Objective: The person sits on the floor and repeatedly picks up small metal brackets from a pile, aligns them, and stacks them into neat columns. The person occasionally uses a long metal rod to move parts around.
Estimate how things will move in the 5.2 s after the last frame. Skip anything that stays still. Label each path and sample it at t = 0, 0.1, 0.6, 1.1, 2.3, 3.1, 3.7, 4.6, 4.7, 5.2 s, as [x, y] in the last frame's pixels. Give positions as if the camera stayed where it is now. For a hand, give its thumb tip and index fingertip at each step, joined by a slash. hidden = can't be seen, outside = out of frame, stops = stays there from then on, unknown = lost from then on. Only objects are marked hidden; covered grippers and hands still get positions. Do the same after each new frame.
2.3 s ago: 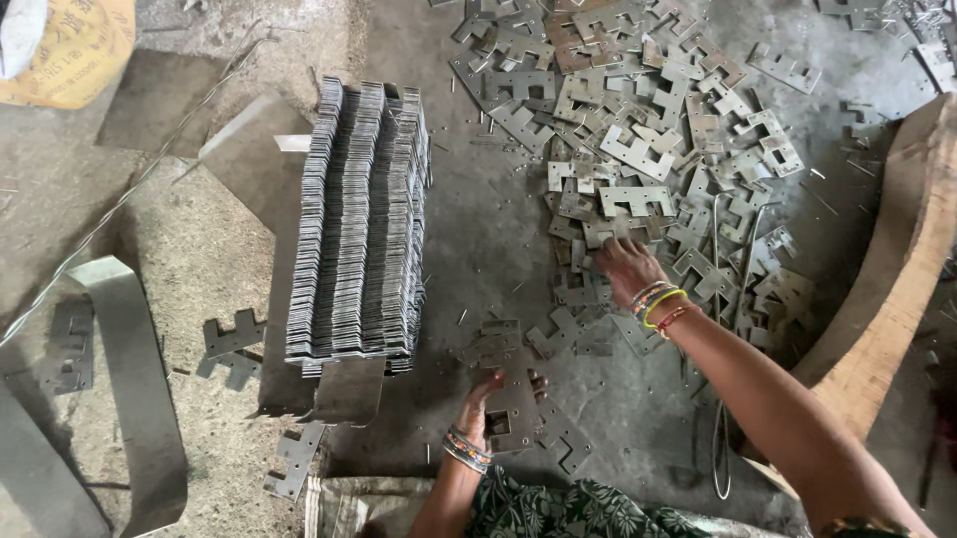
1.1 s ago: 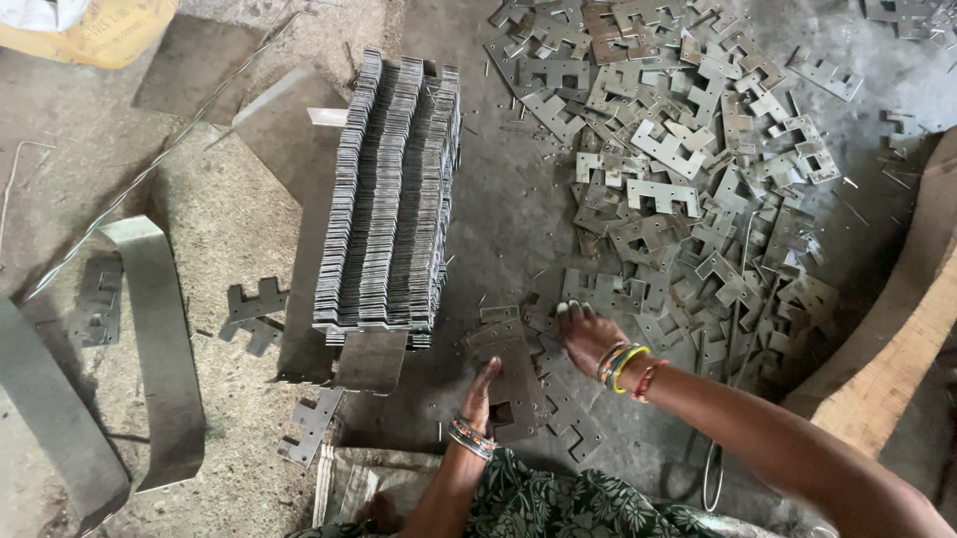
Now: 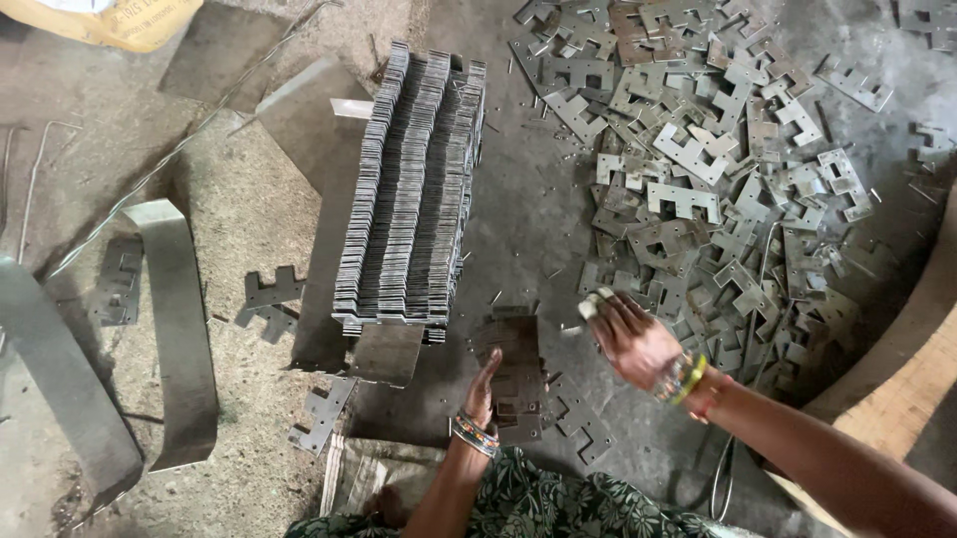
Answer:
bunch of notched metal brackets: [513, 374] [514, 373] [531, 374] [532, 375] [545, 360] [536, 360] [527, 362] [552, 362] [586, 341] [624, 375]
left hand: [499, 342]/[528, 343] [489, 344]/[504, 338] [496, 369]/[535, 347] [515, 360]/[546, 356] [539, 356]/[544, 341] [528, 355]/[552, 351] [520, 360]/[543, 351] [566, 365]/[545, 332] [588, 376]/[589, 324] [605, 407]/[595, 356]
right hand: [608, 336]/[588, 316] [612, 334]/[592, 313] [653, 287]/[636, 272] [640, 312]/[607, 303] [661, 297]/[650, 254] [629, 247]/[638, 223] [641, 308]/[638, 277] [635, 370]/[632, 321] [640, 384]/[658, 321] [616, 400]/[642, 361]

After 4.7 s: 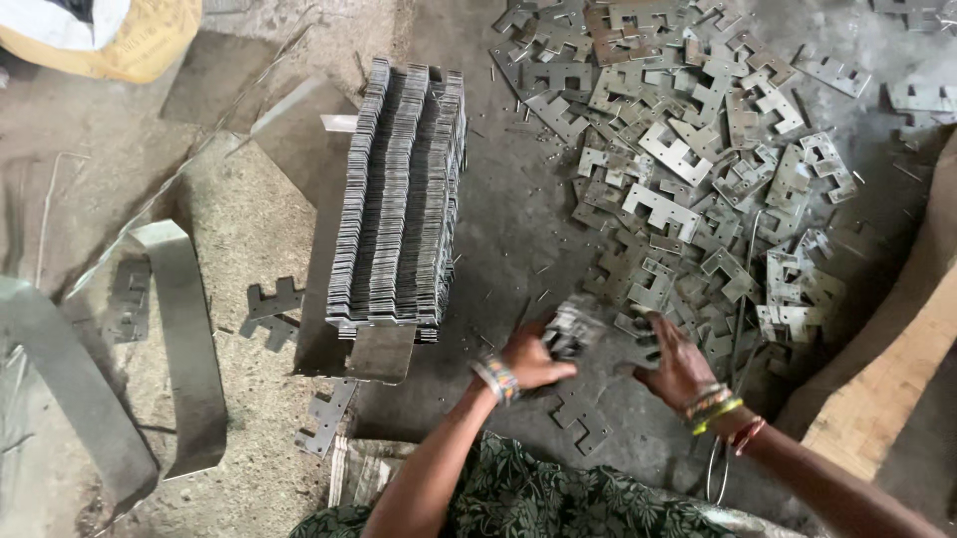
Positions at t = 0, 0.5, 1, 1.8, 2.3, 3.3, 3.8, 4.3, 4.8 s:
bunch of notched metal brackets: [571, 332] [613, 363] [622, 363] [597, 355] [527, 336] [359, 352] [371, 358] [385, 338] [363, 343]
left hand: [574, 365]/[573, 315] [595, 395]/[584, 347] [588, 313]/[606, 300] [473, 293]/[468, 254] [345, 333]/[314, 279] [305, 342]/[300, 302] [306, 371]/[294, 324] [303, 329]/[304, 292] [303, 338]/[289, 290]
right hand: [627, 371]/[641, 309] [607, 389]/[630, 349] [616, 389]/[663, 340] [611, 384]/[631, 345] [534, 390]/[543, 307] [391, 366]/[405, 306] [430, 392]/[450, 341] [421, 367]/[443, 299] [395, 375]/[424, 308]

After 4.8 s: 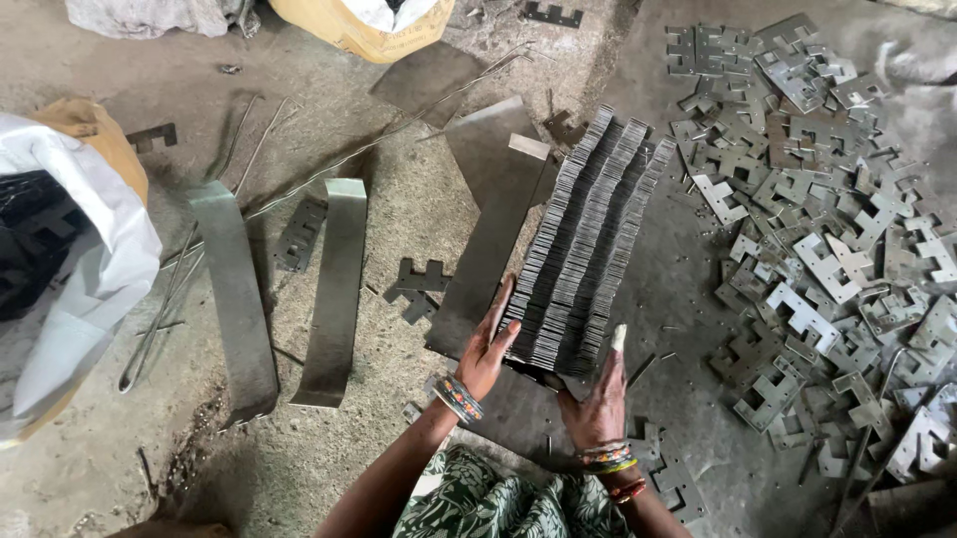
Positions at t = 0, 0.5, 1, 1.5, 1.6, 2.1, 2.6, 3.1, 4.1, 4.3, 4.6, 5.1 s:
long hairpin-bent metal rod: [878, 423] [878, 423] [878, 423] [878, 423] [878, 423] [878, 423] [878, 423] outside outside outside outside outside
grey E-shaped metal bracket: [668, 472] [668, 472] [668, 472] [668, 472] [668, 472] [668, 472] [717, 484] [755, 511] stops
left hand: [516, 325]/[507, 278] [523, 375]/[517, 361] [513, 375]/[514, 375] [464, 305]/[450, 299] [449, 303]/[424, 269] [663, 482]/[655, 444] [638, 429]/[636, 429] [674, 417]/[684, 413] [669, 443]/[672, 408] stops
right hand: [556, 385]/[617, 335] [553, 377]/[603, 315] [555, 379]/[568, 331] [556, 380]/[568, 331] [564, 387]/[572, 335] [758, 456]/[757, 414] [728, 504]/[749, 482] [864, 531]/[868, 532] outside outside outside outside

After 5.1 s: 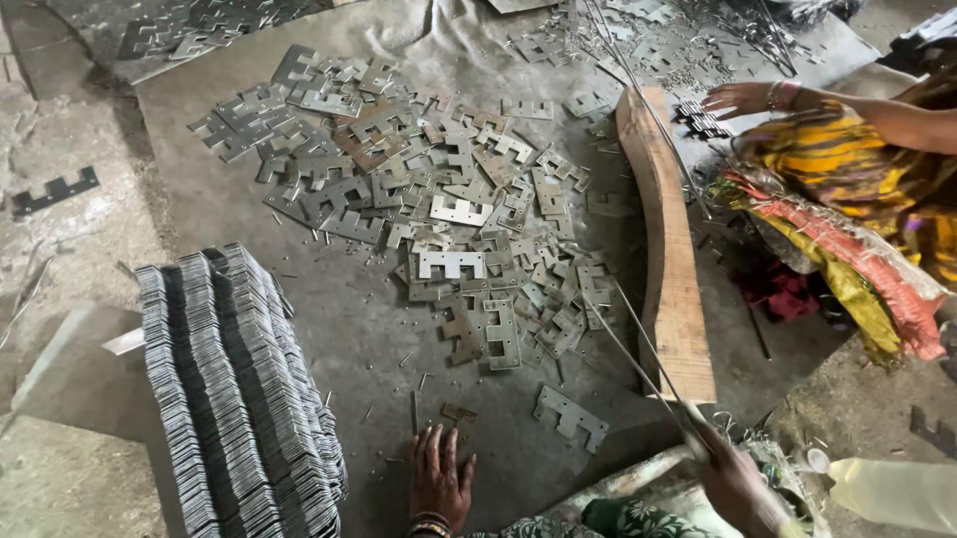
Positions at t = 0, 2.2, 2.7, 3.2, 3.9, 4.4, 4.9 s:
long hairpin-bent metal rod: [662, 386] [617, 149] [600, 178] [611, 274] [619, 349] [613, 311] [632, 273]
right hand: [707, 442]/[698, 411] [599, 148]/[623, 131] [587, 205]/[593, 195] [597, 295]/[603, 283] [603, 373]/[607, 366] [605, 348]/[610, 330] [612, 292]/[613, 283]

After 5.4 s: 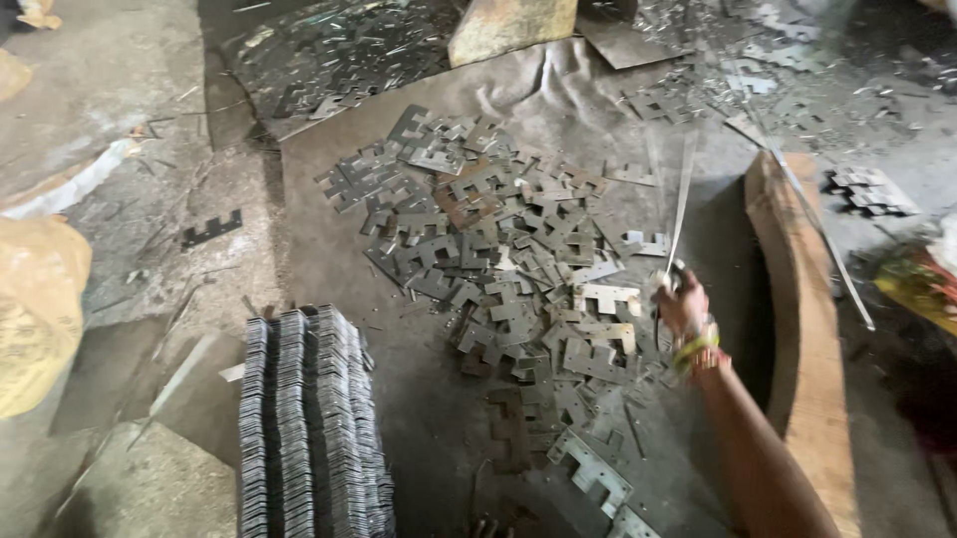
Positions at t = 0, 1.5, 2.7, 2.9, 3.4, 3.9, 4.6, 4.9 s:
long hairpin-bent metal rod: [667, 262] [625, 391] [739, 347] stops
small bunch of notched metal brackets: hidden hidden hidden hidden [490, 493] [516, 531] [530, 523] [539, 530]
left hand: [516, 521]/[510, 501] outside/[499, 526] [530, 491]/[513, 452] [531, 498]/[520, 447] [450, 476]/[452, 479] [484, 487]/[491, 473] [516, 489]/[534, 482] [531, 497]/[540, 488]
right hand: [654, 284]/[663, 269] [652, 454]/[648, 419] [681, 452]/[693, 424] [677, 467]/[706, 437] [597, 499]/[602, 461] [593, 496]/[589, 456] [614, 417]/[607, 388] outside/[715, 516]

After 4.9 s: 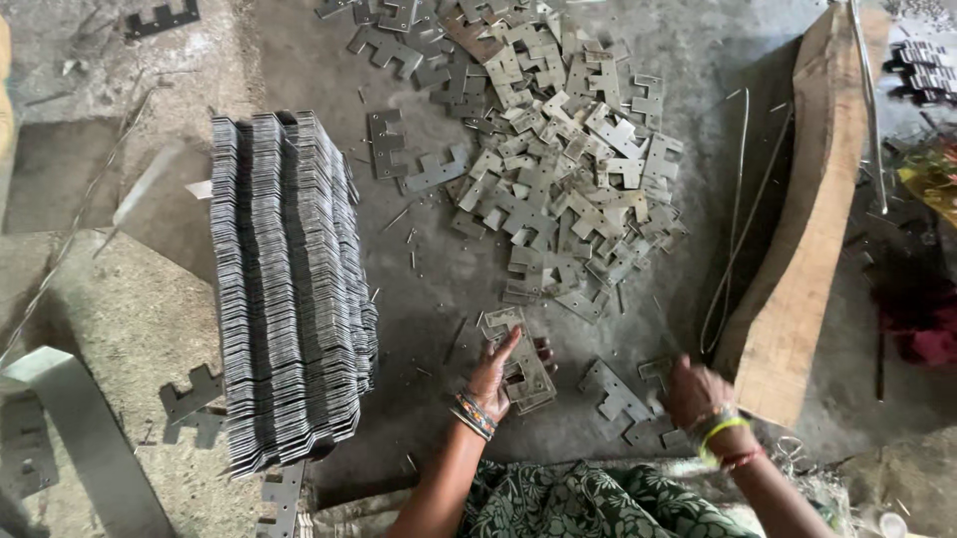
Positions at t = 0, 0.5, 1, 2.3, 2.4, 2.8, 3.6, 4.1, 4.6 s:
small bunch of notched metal brackets: [517, 360] [534, 372] [509, 353] [470, 314] [471, 316] [475, 336] [485, 344] [488, 356] [492, 366]
grey E-shaped metal bracket: [616, 396] [619, 361] hidden hidden hidden hidden hidden hidden hidden
left hand: [514, 331]/[522, 326] [499, 335]/[545, 336] [456, 320]/[514, 315] [438, 287]/[479, 289] [448, 291]/[479, 292] [463, 319]/[489, 321] [480, 326]/[485, 319] [490, 340]/[489, 333] [486, 341]/[484, 335]
right hand: [659, 386]/[681, 366] [644, 382]/[639, 355] [576, 229]/[584, 188] [538, 206]/[506, 187] [534, 197]/[504, 178] [539, 279]/[531, 267] [548, 275]/[563, 244] [566, 292]/[579, 248] [539, 309]/[534, 280]

